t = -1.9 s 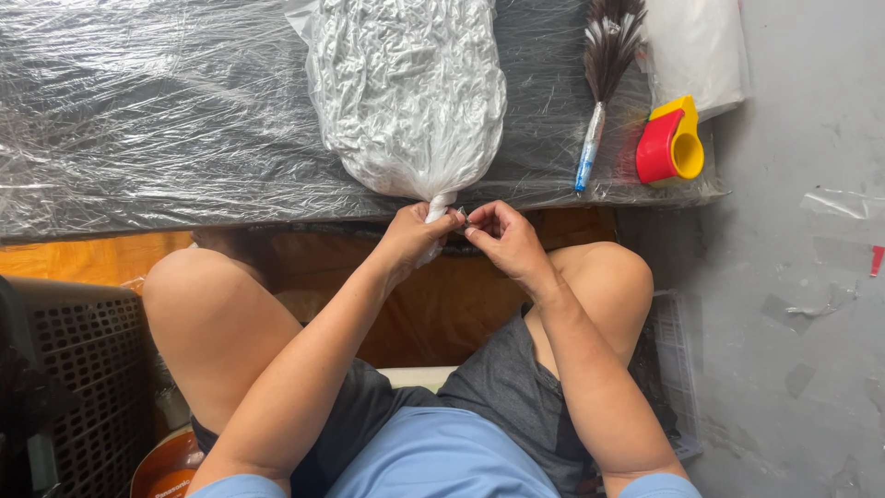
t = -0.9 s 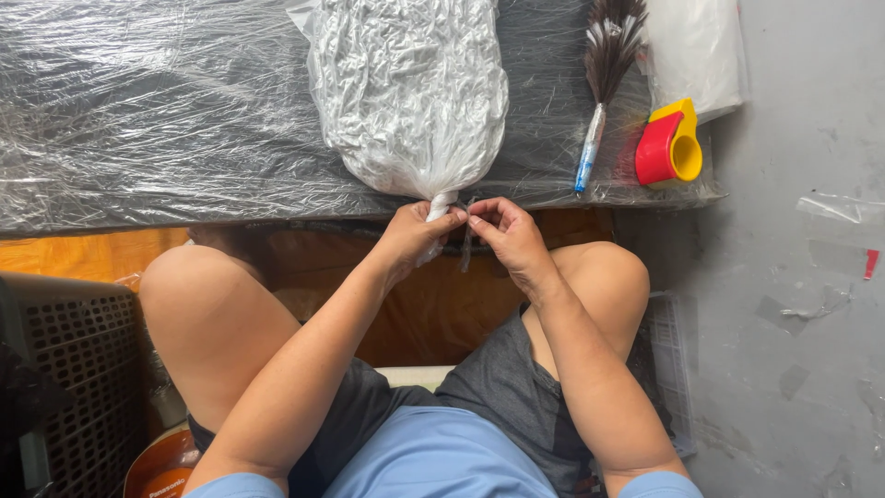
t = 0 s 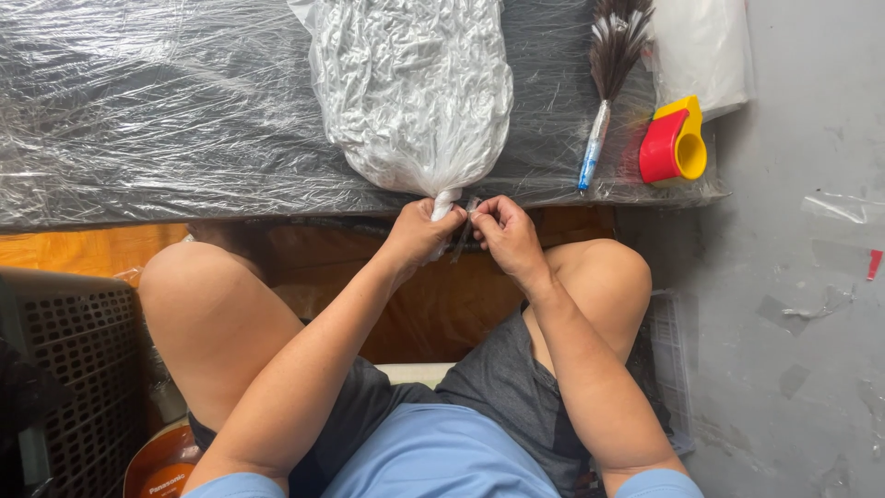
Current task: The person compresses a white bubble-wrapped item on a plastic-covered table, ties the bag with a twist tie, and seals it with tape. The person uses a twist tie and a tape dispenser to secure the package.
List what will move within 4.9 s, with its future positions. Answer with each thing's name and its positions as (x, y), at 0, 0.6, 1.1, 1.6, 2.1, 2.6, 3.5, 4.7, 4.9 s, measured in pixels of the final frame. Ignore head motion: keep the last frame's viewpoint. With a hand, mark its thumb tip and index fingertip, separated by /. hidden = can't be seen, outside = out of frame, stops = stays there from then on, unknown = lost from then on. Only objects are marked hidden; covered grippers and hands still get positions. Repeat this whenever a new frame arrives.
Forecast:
strip of clear tape: (465, 232) (462, 235) (458, 231) (461, 235) (462, 233) (463, 233) (468, 230) (483, 210) (487, 212)
left hand: (466, 213)/(460, 219) (475, 209)/(466, 224) (469, 201)/(452, 228) (475, 203)/(457, 230) (471, 207)/(459, 225) (472, 204)/(457, 227) (471, 203)/(458, 225) (473, 198)/(461, 215) (469, 190)/(457, 219)
right hand: (473, 214)/(475, 214) (474, 213)/(472, 214) (485, 211)/(483, 212) (473, 216)/(474, 218) (480, 215)/(476, 219) (478, 210)/(476, 215) (489, 211)/(489, 216) (496, 194)/(525, 190) (499, 198)/(526, 191)

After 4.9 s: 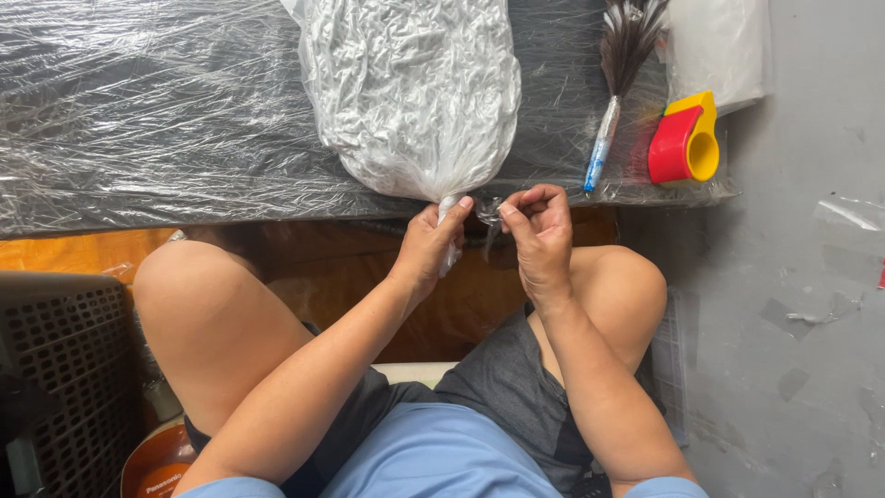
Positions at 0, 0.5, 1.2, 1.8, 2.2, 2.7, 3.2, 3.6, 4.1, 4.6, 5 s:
white pillow in clear plastic bag: (411, 84) (413, 87) (413, 87) (413, 82) (413, 78) (416, 81) (415, 78) (416, 81) (407, 32) (395, 31) (393, 44)
strip of clear tape: (489, 219) (485, 232) (481, 221) (479, 211) (448, 217) (455, 213) (470, 217) hidden hidden hidden (408, 223)
left hand: (471, 196)/(458, 225) (486, 215)/(477, 222) (480, 209)/(468, 221) (456, 219)/(455, 215) (440, 220)/(454, 223) (445, 202)/(456, 229) (441, 200)/(461, 229) (440, 202)/(462, 231) (427, 203)/(451, 228) (401, 217)/(428, 233) (408, 219)/(436, 235)
right hand: (502, 205)/(531, 198) (487, 213)/(508, 200) (494, 203)/(493, 195) (493, 212)/(488, 216) (451, 207)/(451, 213) (461, 214)/(459, 218) (481, 212)/(478, 213) (461, 219)/(459, 225) (430, 240)/(449, 243) (398, 229)/(411, 236) (443, 206)/(460, 204)

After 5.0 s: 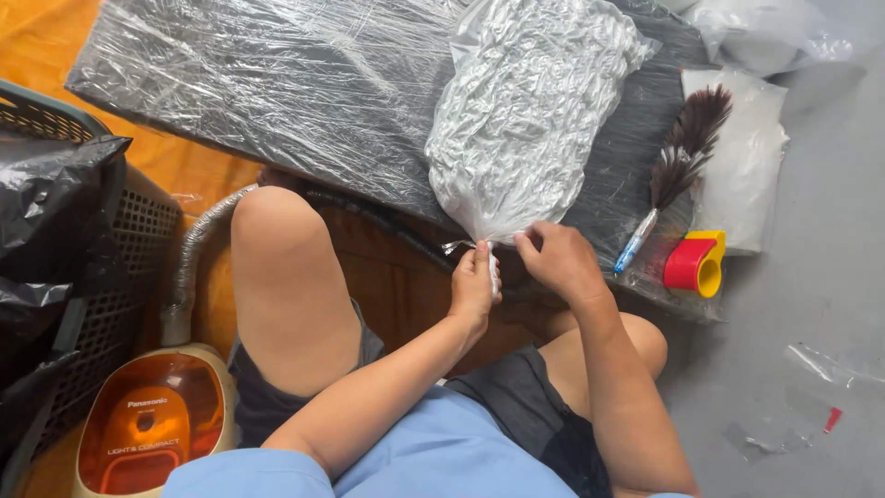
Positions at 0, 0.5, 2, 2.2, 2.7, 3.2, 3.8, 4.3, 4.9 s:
white pillow in clear plastic bag: (526, 111) (530, 113) (527, 144) (529, 142) (529, 143) (532, 137) (542, 131) (556, 116) (572, 95)
left hand: (482, 239)/(496, 261) (488, 259)/(498, 263) (499, 266)/(504, 284) (497, 268)/(496, 284) (496, 273)/(485, 271) (501, 274)/(501, 276) (488, 281)/(500, 264) (501, 259)/(501, 256) (533, 225)/(550, 219)
right hand: (514, 239)/(524, 243) (499, 265)/(486, 232) (494, 271)/(504, 285) (494, 267)/(492, 270) (508, 271)/(499, 265) (505, 273)/(499, 269) (514, 262)/(508, 263) (510, 263)/(526, 256) (541, 229)/(552, 231)

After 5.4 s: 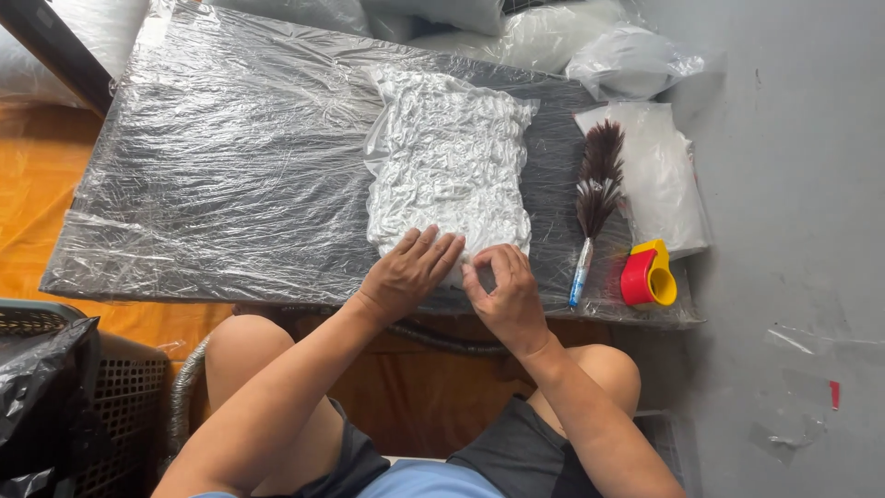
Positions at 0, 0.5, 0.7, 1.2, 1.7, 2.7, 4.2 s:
white pillow in clear plastic bag: (448, 174) (449, 161) (449, 159) (450, 153) (450, 150) (450, 206) (447, 170)
left hand: (440, 265)/(463, 239) (450, 257)/(447, 230) (449, 252)/(442, 229) (458, 239)/(446, 183) (442, 251)/(456, 185) (460, 303)/(454, 253) (489, 216)/(462, 187)
right hand: (464, 267)/(475, 269) (442, 259)/(454, 223) (435, 261)/(451, 216) (441, 253)/(445, 211) (449, 222)/(451, 207) (469, 306)/(479, 238) (468, 243)/(473, 164)

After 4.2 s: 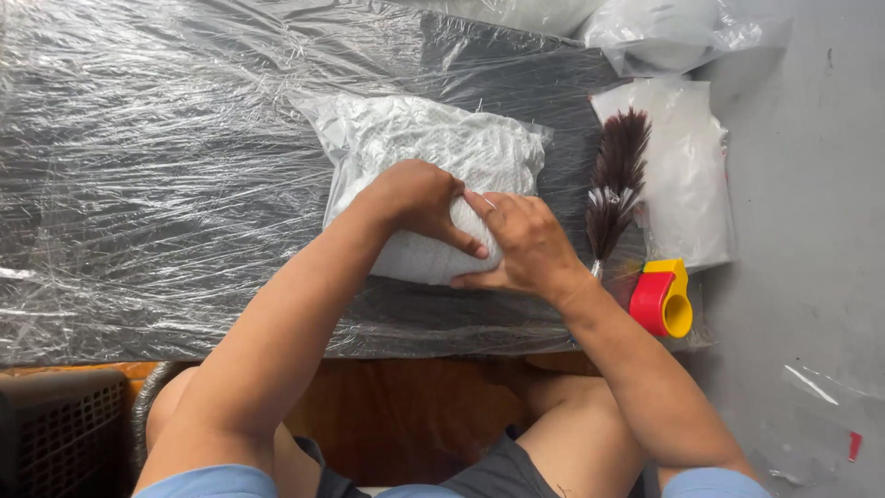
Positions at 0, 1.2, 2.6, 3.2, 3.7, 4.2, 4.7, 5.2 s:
white pillow in clear plastic bag: (431, 194) (438, 191) (431, 190) (443, 193) (445, 262) (460, 231) (456, 212) (453, 210)
left hand: (483, 258)/(451, 206) (494, 228)/(441, 189) (486, 225)/(440, 184) (489, 256)/(443, 189) (496, 310)/(438, 250) (502, 210)/(448, 189) (502, 166)/(449, 168) (502, 153)/(437, 176)
right hand: (456, 289)/(465, 191) (478, 106)/(462, 99) (432, 104)/(449, 87) (476, 278)/(498, 181) (487, 335)/(497, 234) (491, 251)/(494, 184) (504, 142)/(484, 156) (489, 148)/(469, 162)

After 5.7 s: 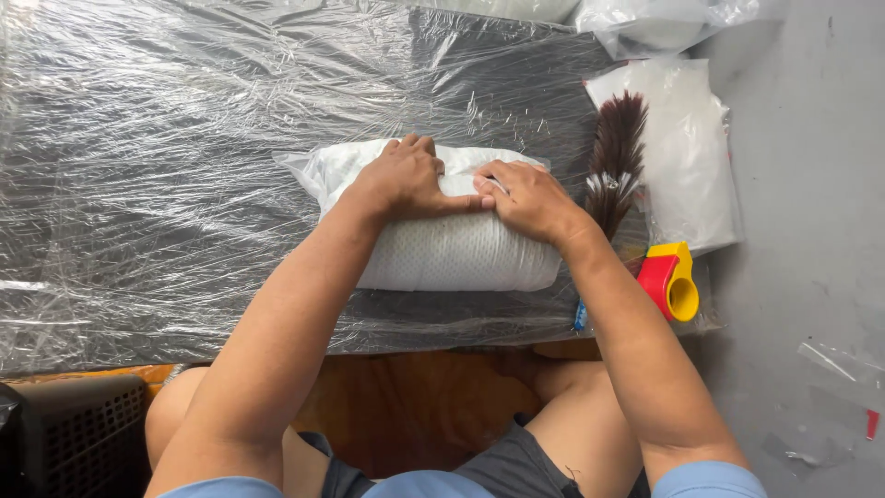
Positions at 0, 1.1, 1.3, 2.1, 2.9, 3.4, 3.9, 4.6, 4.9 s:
white pillow in clear plastic bag: (440, 219) (436, 231) (434, 229) (430, 217) (432, 234) (438, 275) (431, 293) (459, 247) (456, 250)
left hand: (487, 207)/(438, 182) (494, 241)/(444, 201) (492, 229)/(449, 194) (488, 179)/(444, 170) (495, 244)/(448, 166) (473, 340)/(443, 254) (441, 380)/(488, 276) (461, 307)/(472, 246) (458, 314)/(483, 254)
right hand: (485, 185)/(475, 182) (440, 183)/(451, 198) (443, 175)/(448, 191) (436, 155)/(448, 165) (463, 162)/(468, 185) (460, 373)/(462, 234) (464, 360)/(454, 296) (489, 278)/(476, 263) (492, 282)/(480, 267)

